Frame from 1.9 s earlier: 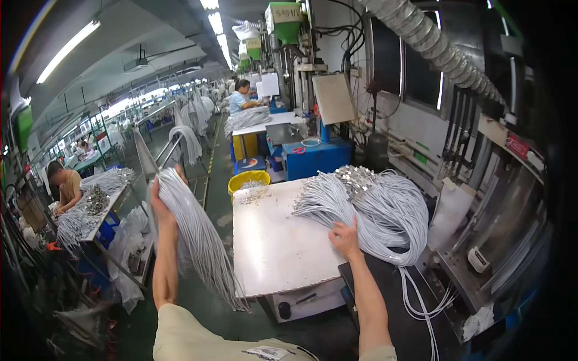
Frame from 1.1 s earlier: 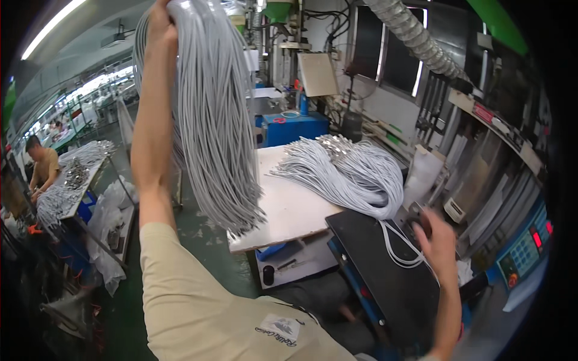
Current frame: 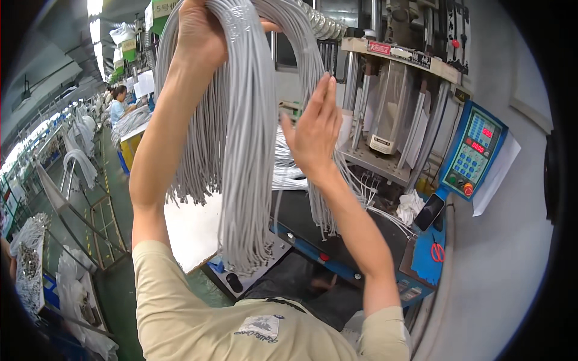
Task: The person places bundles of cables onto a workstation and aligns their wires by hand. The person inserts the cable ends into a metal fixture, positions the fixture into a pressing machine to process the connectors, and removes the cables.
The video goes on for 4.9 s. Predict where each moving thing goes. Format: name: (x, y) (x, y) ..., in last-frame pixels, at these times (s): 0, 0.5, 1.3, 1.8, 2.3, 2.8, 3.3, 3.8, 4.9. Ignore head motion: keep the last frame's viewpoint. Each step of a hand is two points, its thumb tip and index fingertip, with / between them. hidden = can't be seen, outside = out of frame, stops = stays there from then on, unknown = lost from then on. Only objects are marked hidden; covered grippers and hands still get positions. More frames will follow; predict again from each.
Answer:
large bundle of grey cables: (244, 90) (248, 115) (275, 131) (256, 148) (292, 231) (315, 229) (326, 221) (329, 215) (319, 228)
left hand: outside outside outside (210, 26)/(225, 25) (257, 223)/(256, 233) (307, 214)/(308, 201) (309, 196)/(306, 183) (310, 194)/(305, 188) (310, 204)/(311, 200)
right hand: (285, 111)/(322, 81) (300, 143)/(281, 120) (282, 176)/(290, 138) (262, 190)/(263, 188) (372, 252)/(375, 260) (386, 255)/(390, 265) (341, 232)/(360, 207) (397, 238)/(396, 227) (376, 223)/(388, 222)

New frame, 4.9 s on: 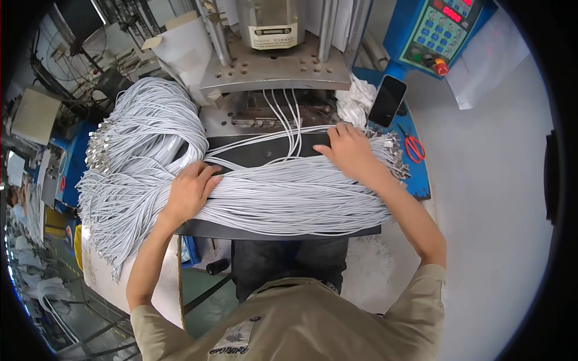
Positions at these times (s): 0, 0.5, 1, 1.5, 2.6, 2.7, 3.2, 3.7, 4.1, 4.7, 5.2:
large bundle of grey cables: (248, 197) (235, 198) (228, 195) stops
metal fixture bar: (266, 123) (266, 123) (266, 123) (266, 127) (264, 125) (264, 125) (268, 122) (319, 152) (278, 162) (280, 181) (279, 178)
small bunch of grey cables: (291, 126) (291, 126) (232, 109) (240, 124) (283, 124) stops
small bunch of grey cables: (271, 137) (271, 137) (271, 137) (260, 148) (273, 146) (302, 175) (259, 224) (261, 227) (259, 237) (268, 236) (271, 240)
left hand: (215, 182)/(214, 172) (220, 200)/(212, 179) (275, 187)/(276, 174) (243, 160)/(237, 157) (209, 206)/(204, 172) (282, 246)/(290, 212) (279, 193)/(283, 198) (277, 200)/(279, 206) (280, 205)/(280, 213) (275, 201)/(281, 207) (272, 207)/(282, 214)
right hand: (319, 151)/(333, 136) (315, 210)/(326, 168) (279, 129)/(271, 128) (284, 145)/(282, 134) (329, 132)/(330, 125) (326, 139)/(327, 130) (305, 131)/(299, 115) (312, 161)/(318, 159) (281, 164)/(289, 178) (280, 181)/(281, 191) (282, 200)/(287, 183)

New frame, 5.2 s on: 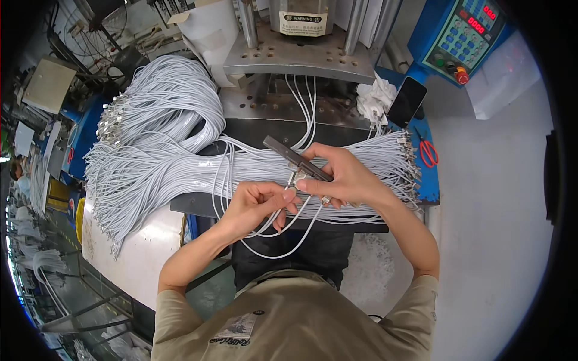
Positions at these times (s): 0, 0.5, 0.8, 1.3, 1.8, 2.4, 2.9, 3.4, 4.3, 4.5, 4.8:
metal fixture bar: (300, 162) (301, 166) (305, 163) (340, 124) (336, 138) (336, 138) (336, 138) (336, 138) (321, 97) hidden hidden
metal fixture bar: hidden hidden hidden hidden hidden (271, 114) (270, 129) (277, 111) stops
small bunch of grey cables: (307, 113) (307, 113) (307, 113) (307, 113) (305, 119) (247, 141) (262, 160) (127, 91) hidden hidden hidden
small bunch of grey cables: (284, 224) (286, 221) (288, 220) (309, 179) (310, 183) (310, 183) (310, 183) (310, 183) (308, 123) (303, 135) (307, 130)
left hand: (288, 192)/(296, 201) (284, 189)/(293, 194) (285, 189)/(293, 193) (271, 141)/(268, 131) (314, 112)/(317, 120) (242, 157)/(238, 171) (274, 176)/(267, 195) (149, 85)/(153, 95) (320, 160)/(313, 153) (318, 115)/(308, 112) (325, 98)/(313, 88)
right hand: (299, 185)/(305, 169) (303, 190)/(308, 175) (307, 186)/(311, 171) (351, 137)/(356, 125) (348, 56)/(341, 49) (272, 110)/(297, 108) (270, 124)/(292, 127) (285, 109)/(300, 105) (344, 93)/(344, 105) (328, 64)/(329, 54) (327, 74)/(326, 65)

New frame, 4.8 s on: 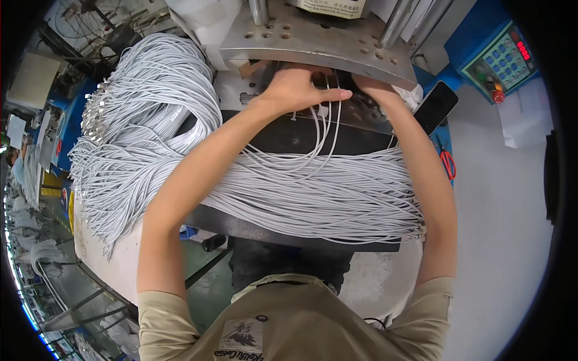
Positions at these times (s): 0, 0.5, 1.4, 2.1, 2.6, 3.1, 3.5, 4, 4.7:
large bundle of grey cables: (253, 182) (253, 182) (253, 182) (257, 186) (262, 174) (272, 174) (270, 187) (268, 183) (272, 183)
small bunch of grey cables: (323, 131) (335, 138) (332, 123) stops
left hand: (349, 95)/(333, 79) (350, 150)/(349, 89) (223, 220)/(228, 235) (249, 176)/(228, 149) (236, 162)/(203, 136) (238, 166)/(213, 141) (241, 174)/(217, 149) (235, 167)/(210, 141) (235, 162)/(215, 150)
right hand: (347, 63)/(347, 51) (341, 99)/(338, 73) (355, 236)/(342, 217) (328, 198)/(352, 138) (390, 176)/(386, 148) (387, 175)/(371, 129) (410, 159)/(402, 127) (384, 233)/(393, 187) (364, 225)/(387, 179)

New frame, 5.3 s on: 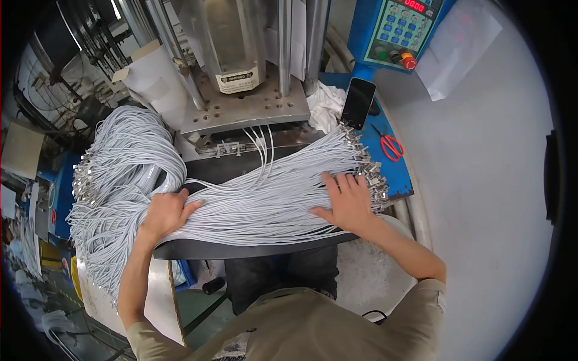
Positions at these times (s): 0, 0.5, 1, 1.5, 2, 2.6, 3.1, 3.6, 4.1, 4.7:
small bunch of grey cables: (264, 152) (264, 152) (264, 152) (264, 152) (250, 138) (215, 141) (212, 145) (259, 147) stops
small bunch of grey cables: hidden hidden hidden hidden hidden hidden hidden hidden (257, 184) (193, 171)
left hand: (198, 204)/(181, 202) (203, 216)/(181, 187) (209, 216)/(187, 185) (208, 223)/(186, 189) (293, 254)/(301, 229) (210, 193)/(208, 179) (214, 194)/(213, 180) (228, 190)/(229, 174) (254, 195)/(247, 185) (143, 183)/(149, 182)
right hand: (312, 211)/(326, 173) (290, 177)/(300, 148) (290, 197)/(304, 157) (314, 222)/(330, 182) (257, 152)/(250, 151) (242, 157)/(246, 152) (230, 153)/(228, 145) (274, 196)/(267, 173) (279, 179)/(279, 175) (269, 183)/(271, 176)

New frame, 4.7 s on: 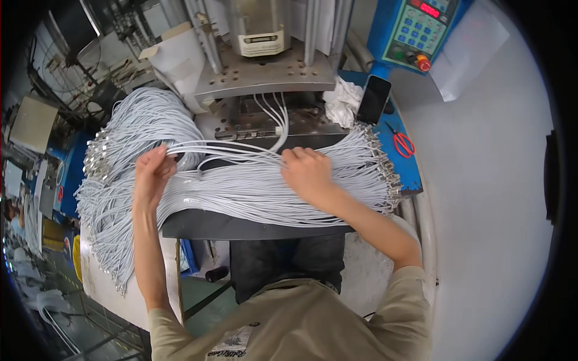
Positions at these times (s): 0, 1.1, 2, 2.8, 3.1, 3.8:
metal fixture bar: (253, 134) (260, 132) (293, 169) (292, 185) (293, 181) (286, 179)
small bunch of grey cables: (212, 147) (277, 219) (278, 236) (277, 241) (270, 242) (272, 242)
left hand: (160, 154)/(167, 154) (289, 202)/(291, 203) (297, 214)/(294, 213) (299, 221)/(287, 220) (296, 219)/(284, 219) (283, 210)/(275, 212)
right hand: (286, 167)/(289, 160) (312, 140)/(301, 124) (295, 171)/(298, 182) (292, 185)/(297, 197) (294, 179)/(297, 192) (296, 201)/(296, 189)

